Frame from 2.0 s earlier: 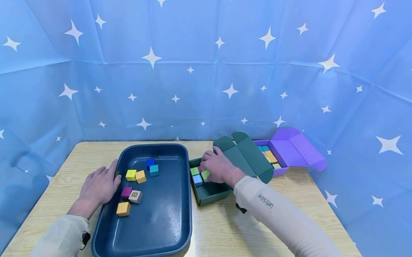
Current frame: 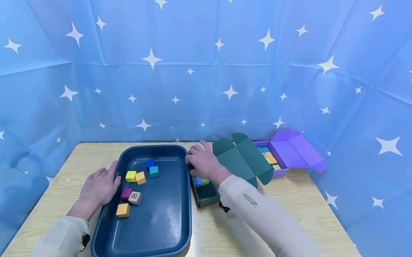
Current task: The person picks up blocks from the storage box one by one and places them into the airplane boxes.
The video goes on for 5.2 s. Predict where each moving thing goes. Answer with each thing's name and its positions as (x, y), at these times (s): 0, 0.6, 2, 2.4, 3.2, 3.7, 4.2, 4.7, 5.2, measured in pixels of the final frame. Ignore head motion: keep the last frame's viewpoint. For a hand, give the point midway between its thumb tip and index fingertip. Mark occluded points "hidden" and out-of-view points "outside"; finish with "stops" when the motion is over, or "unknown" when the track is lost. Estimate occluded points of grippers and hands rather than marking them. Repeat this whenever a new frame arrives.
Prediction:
teal block: (154, 171) (154, 171) (152, 172) (152, 173) (156, 168) (186, 159) (205, 164) (212, 173) (211, 175)
right hand: (194, 167) (171, 164) (156, 170) (157, 172) (161, 169) (188, 160) (208, 165) (216, 174) (216, 175)

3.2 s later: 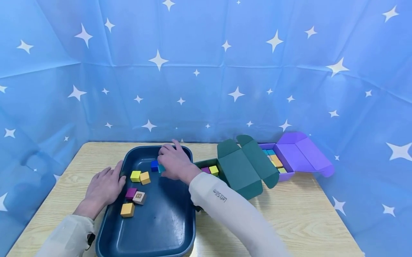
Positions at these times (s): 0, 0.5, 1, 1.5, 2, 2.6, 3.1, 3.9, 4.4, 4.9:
teal block: (161, 168) (191, 160) (210, 166) (216, 175) (216, 177) stops
right hand: (165, 169) (193, 162) (213, 167) (221, 176) (220, 176) (220, 177) (218, 174) (179, 169) (163, 165) (159, 164)

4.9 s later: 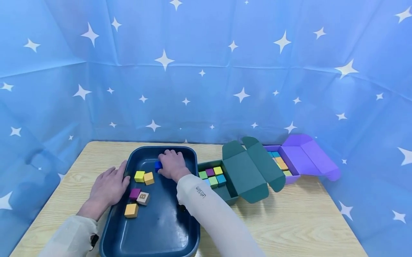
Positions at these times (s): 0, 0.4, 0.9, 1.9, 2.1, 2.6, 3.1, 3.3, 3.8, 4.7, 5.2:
dark blue block: (158, 166) (158, 166) (158, 168) (171, 159) (186, 156) (210, 167) (211, 184) (211, 187) (210, 190) stops
right hand: (163, 165) (162, 166) (163, 167) (175, 158) (190, 156) (213, 167) (216, 187) (215, 190) stops

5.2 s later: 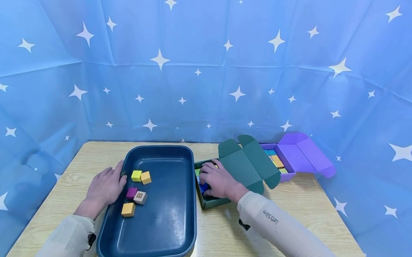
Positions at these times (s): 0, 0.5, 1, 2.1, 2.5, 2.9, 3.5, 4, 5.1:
orange block: (146, 178) (146, 178) (146, 178) (145, 178) (145, 179) (145, 177) (155, 171) (182, 165) (214, 180)
right hand: (209, 189) (206, 181) (184, 175) (149, 178) (149, 177) (151, 177) (160, 172) (186, 165) (218, 181)

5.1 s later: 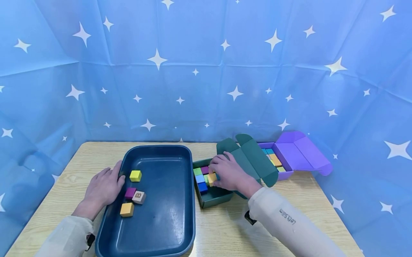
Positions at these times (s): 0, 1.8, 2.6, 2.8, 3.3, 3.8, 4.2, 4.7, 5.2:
right hand: (217, 180) (214, 185) (184, 173) (172, 173) (150, 172) (141, 176) (141, 175) (140, 175) (144, 173)

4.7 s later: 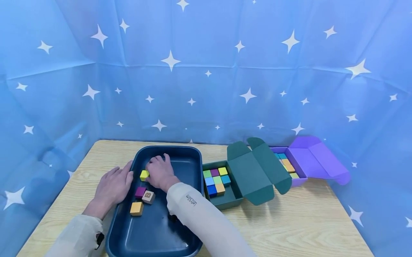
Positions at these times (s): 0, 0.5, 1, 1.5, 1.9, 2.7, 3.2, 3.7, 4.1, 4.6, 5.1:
yellow block: (145, 176) (148, 173) (165, 169) (201, 167) (221, 174) (228, 186) stops
right hand: (150, 175) (154, 173) (172, 169) (206, 167) (226, 174) (234, 186) (236, 188) (232, 185) (208, 181) (170, 186) (152, 195)

